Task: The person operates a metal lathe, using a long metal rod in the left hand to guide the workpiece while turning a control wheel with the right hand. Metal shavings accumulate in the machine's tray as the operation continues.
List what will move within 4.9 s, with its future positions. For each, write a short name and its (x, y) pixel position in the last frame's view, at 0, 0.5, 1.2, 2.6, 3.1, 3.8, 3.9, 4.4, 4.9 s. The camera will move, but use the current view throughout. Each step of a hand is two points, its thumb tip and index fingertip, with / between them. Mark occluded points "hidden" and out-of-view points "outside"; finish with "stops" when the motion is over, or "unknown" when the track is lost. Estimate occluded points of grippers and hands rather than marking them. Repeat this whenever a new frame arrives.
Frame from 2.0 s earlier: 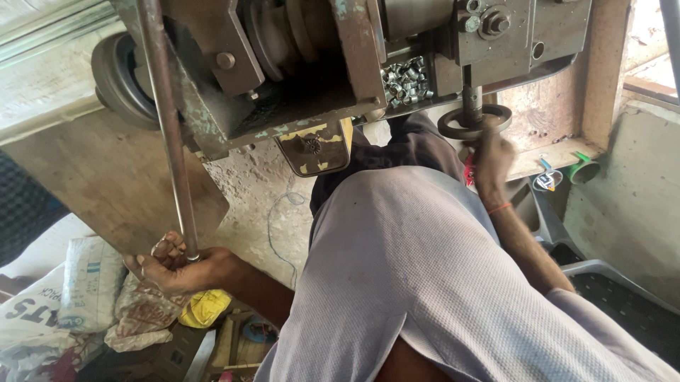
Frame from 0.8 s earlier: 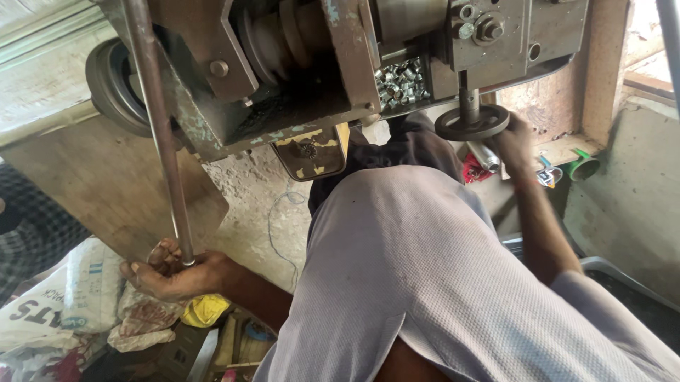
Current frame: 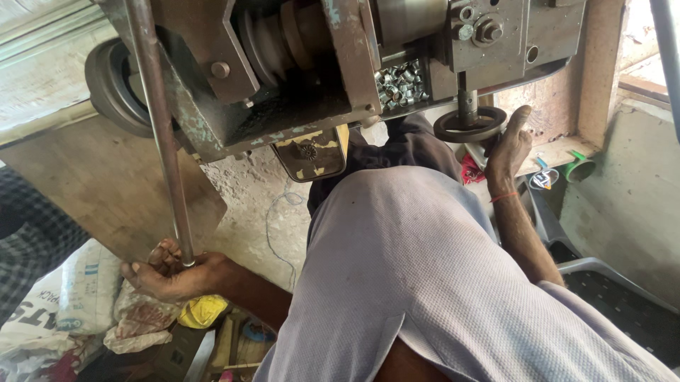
left hand: (175, 246)/(139, 265) (179, 242)/(136, 261) (134, 271)/(123, 257) (141, 267)/(127, 259) (150, 274)/(138, 257) (159, 251)/(133, 266) (140, 271)/(128, 257) (146, 275)/(131, 262) (169, 250)/(143, 267)
right hand: (533, 112)/(492, 137) (487, 124)/(482, 131) (458, 146)/(447, 145) (457, 128)/(460, 127) (460, 129)/(456, 127) (458, 136)/(452, 153) (497, 126)/(476, 140) (535, 110)/(498, 137) (472, 126)/(471, 125)

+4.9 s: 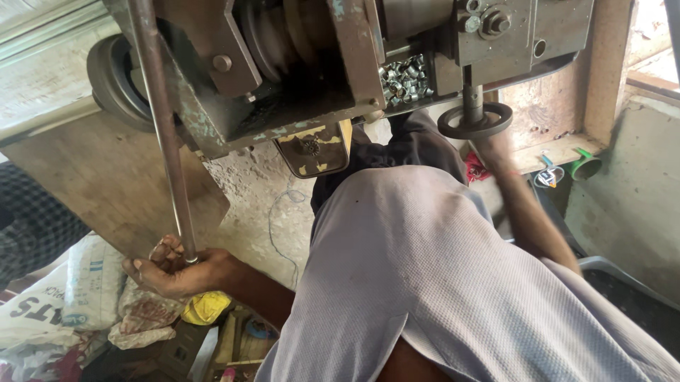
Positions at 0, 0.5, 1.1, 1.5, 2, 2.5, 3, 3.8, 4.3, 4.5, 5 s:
left hand: (170, 246)/(143, 263) (168, 260)/(147, 267) (145, 267)/(128, 258) (153, 262)/(133, 262) (144, 271)/(131, 253) (147, 274)/(135, 253) (167, 244)/(137, 262) (178, 244)/(143, 264) (138, 268)/(121, 253) (159, 255)/(134, 261) (176, 244)/(136, 266)
right hand: (475, 123)/(474, 122) (458, 125)/(454, 120) (449, 138)/(449, 139) (535, 110)/(491, 120) (449, 135)/(448, 147) (449, 153)/(454, 153) (479, 133)/(471, 125) (537, 109)/(494, 126) (446, 133)/(449, 142) (486, 130)/(480, 132) (449, 140)/(450, 140)

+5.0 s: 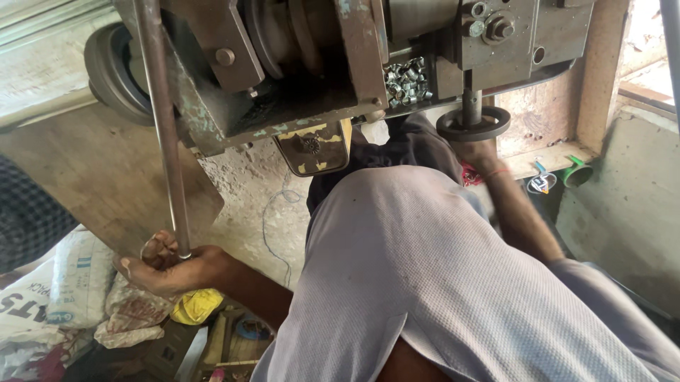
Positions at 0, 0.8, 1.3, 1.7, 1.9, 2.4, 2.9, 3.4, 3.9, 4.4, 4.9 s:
left hand: (172, 239)/(131, 260) (131, 264)/(119, 247) (153, 256)/(132, 255) (135, 263)/(120, 247) (166, 232)/(130, 255) (133, 261)/(124, 247) (134, 262)/(115, 248) (176, 235)/(138, 256) (160, 242)/(133, 257) (183, 240)/(143, 259) (133, 263)/(119, 248)
right hand: (447, 141)/(448, 141) (530, 117)/(489, 124) (486, 123)/(469, 143) (480, 129)/(474, 131) (455, 149)/(452, 147) (468, 141)/(458, 139) (508, 123)/(475, 136) (539, 116)/(498, 142) (486, 128)/(483, 134) (460, 128)/(455, 121) (449, 142)/(452, 141)

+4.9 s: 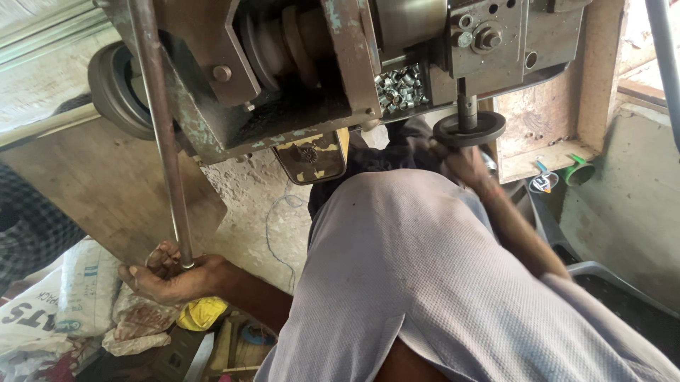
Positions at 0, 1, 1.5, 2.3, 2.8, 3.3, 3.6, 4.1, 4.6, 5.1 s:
left hand: (138, 273)/(124, 259) (180, 247)/(140, 267) (183, 247)/(149, 267) (176, 245)/(135, 267) (177, 250)/(144, 268) (139, 273)/(125, 262) (144, 280)/(131, 261) (133, 272)/(120, 257) (159, 252)/(134, 267) (135, 274)/(122, 261)
right hand: (447, 143)/(450, 142) (443, 135)/(442, 141) (458, 149)/(451, 145) (441, 142)/(443, 151) (528, 111)/(487, 121) (452, 131)/(454, 130) (452, 157)/(445, 158) (448, 144)/(444, 145) (487, 126)/(466, 142) (527, 112)/(489, 138)

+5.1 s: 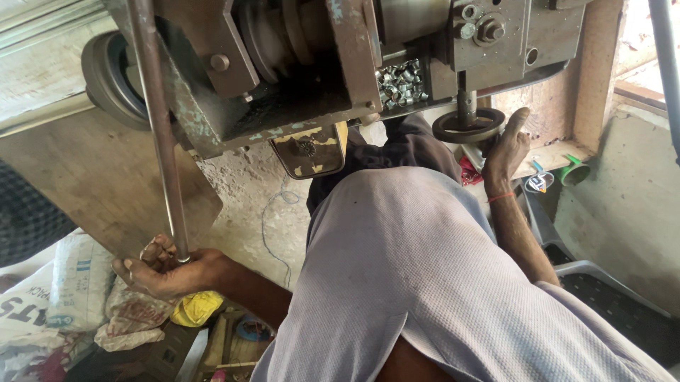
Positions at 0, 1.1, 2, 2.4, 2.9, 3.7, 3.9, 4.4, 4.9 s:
left hand: (129, 267)/(115, 254) (135, 273)/(144, 253) (127, 270)/(114, 253) (133, 268)/(121, 252) (156, 247)/(132, 260) (130, 268)/(116, 250) (125, 269)/(112, 253) (171, 242)/(134, 261) (131, 267)/(118, 248)
right hand: (527, 114)/(488, 139) (453, 134)/(441, 122) (522, 118)/(485, 120) (529, 118)/(486, 133) (487, 134)/(480, 131) (468, 139)/(466, 130) (440, 140)/(442, 133) (524, 116)/(482, 128) (432, 133)/(437, 141)

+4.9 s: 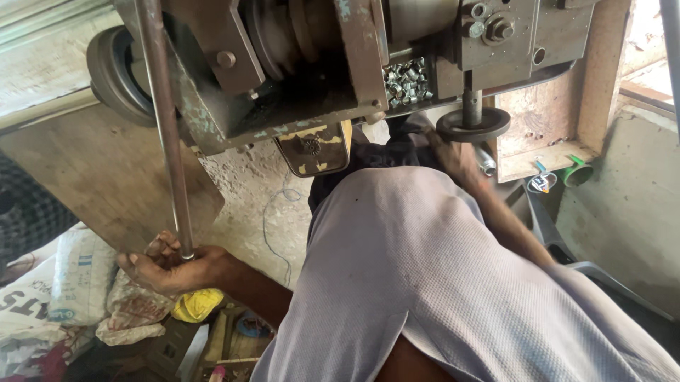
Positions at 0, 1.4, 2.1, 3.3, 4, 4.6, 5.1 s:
left hand: (135, 266)/(122, 247) (131, 267)/(114, 251) (149, 257)/(126, 261) (177, 239)/(143, 259) (129, 270)/(120, 256) (148, 252)/(124, 259) (133, 266)/(126, 252)
right hand: (436, 131)/(441, 138) (493, 124)/(469, 140) (460, 132)/(452, 155) (429, 139)/(433, 142) (449, 142)/(447, 157) (530, 113)/(487, 131) (431, 132)/(434, 134)

